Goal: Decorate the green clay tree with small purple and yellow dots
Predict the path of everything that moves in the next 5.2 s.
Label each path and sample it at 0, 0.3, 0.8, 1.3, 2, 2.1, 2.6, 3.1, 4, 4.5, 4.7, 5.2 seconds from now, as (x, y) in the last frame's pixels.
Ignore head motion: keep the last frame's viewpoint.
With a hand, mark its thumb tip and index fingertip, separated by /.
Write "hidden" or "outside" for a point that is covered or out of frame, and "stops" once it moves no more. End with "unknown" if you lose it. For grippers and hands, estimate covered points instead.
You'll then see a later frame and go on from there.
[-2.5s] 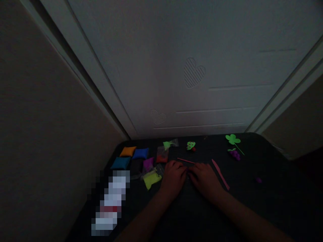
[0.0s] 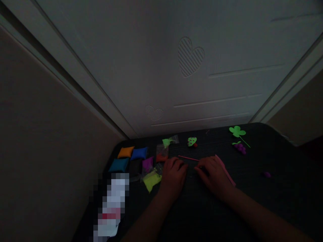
right hand: (198, 169)/(197, 168) (200, 170)/(195, 167) (200, 166)/(195, 163) (200, 163)/(196, 161) (200, 164)/(197, 163) (200, 165)/(199, 167) (197, 167)/(198, 166) (198, 168)/(198, 167) (200, 167)/(197, 167) (200, 166)/(196, 162) (198, 168)/(201, 166) (199, 168)/(200, 168)

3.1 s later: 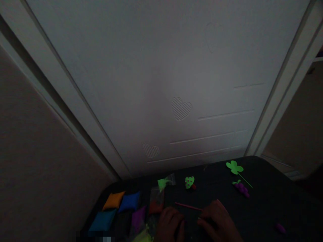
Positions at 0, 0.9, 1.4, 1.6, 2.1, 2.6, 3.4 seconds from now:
right hand: (201, 222)/(202, 220) (203, 220)/(200, 219) (204, 217)/(199, 213) (202, 222)/(204, 219) (202, 222)/(203, 221) (204, 221)/(203, 223) (203, 223)/(197, 219)

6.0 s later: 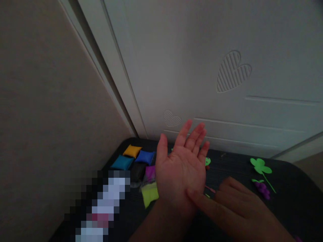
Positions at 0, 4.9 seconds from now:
left hand: (167, 135)/(192, 121) (184, 139)/(202, 130)

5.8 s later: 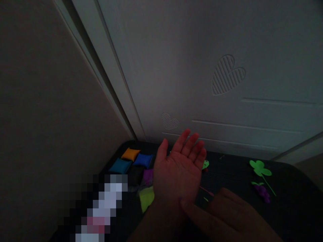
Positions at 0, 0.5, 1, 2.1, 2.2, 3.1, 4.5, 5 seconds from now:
tiny purple clay ball: (181, 200) hidden hidden hidden hidden hidden hidden (247, 182)
left hand: (171, 140)/(189, 131) (174, 141)/(194, 133) (175, 142)/(195, 135) (174, 141)/(187, 136) (176, 142)/(190, 137) (175, 142)/(186, 136) (258, 187)/(259, 182) (247, 185)/(253, 181)
right hand: (204, 234)/(184, 205) (199, 237)/(185, 200) (198, 233)/(189, 196) unknown

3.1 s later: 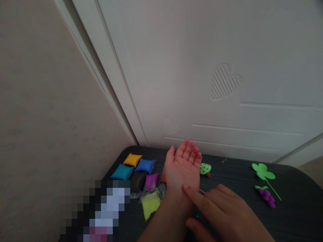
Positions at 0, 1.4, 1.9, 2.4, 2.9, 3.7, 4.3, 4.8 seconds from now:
tiny purple clay ball: hidden hidden (247, 184) (239, 174) (238, 176) (238, 171) (241, 174) hidden
left hand: (177, 146)/(187, 141) (257, 188)/(258, 183) (247, 187)/(252, 183) (234, 172)/(247, 178) (244, 185)/(238, 177) (235, 172)/(241, 168) (246, 179)/(239, 172) (246, 178)/(247, 175)
right hand: (192, 220)/(186, 195) (261, 198)/(254, 184) (275, 203)/(274, 189) unknown

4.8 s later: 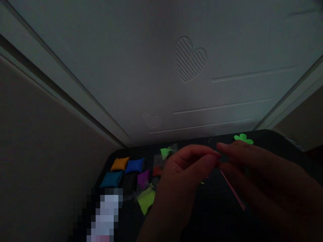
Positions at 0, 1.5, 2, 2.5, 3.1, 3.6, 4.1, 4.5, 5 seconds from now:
left hand: (212, 157)/(215, 153) (182, 143)/(196, 144) (181, 143)/(194, 143) (171, 142)/(184, 142) (158, 140)/(168, 140) (158, 140)/(167, 140) (159, 139)/(169, 139) stops
right hand: (227, 172)/(218, 149) (234, 175)/(226, 161) (229, 173)/(230, 164) (235, 161)/(246, 159) (260, 153)/(244, 150) (239, 156)/(248, 145) unknown

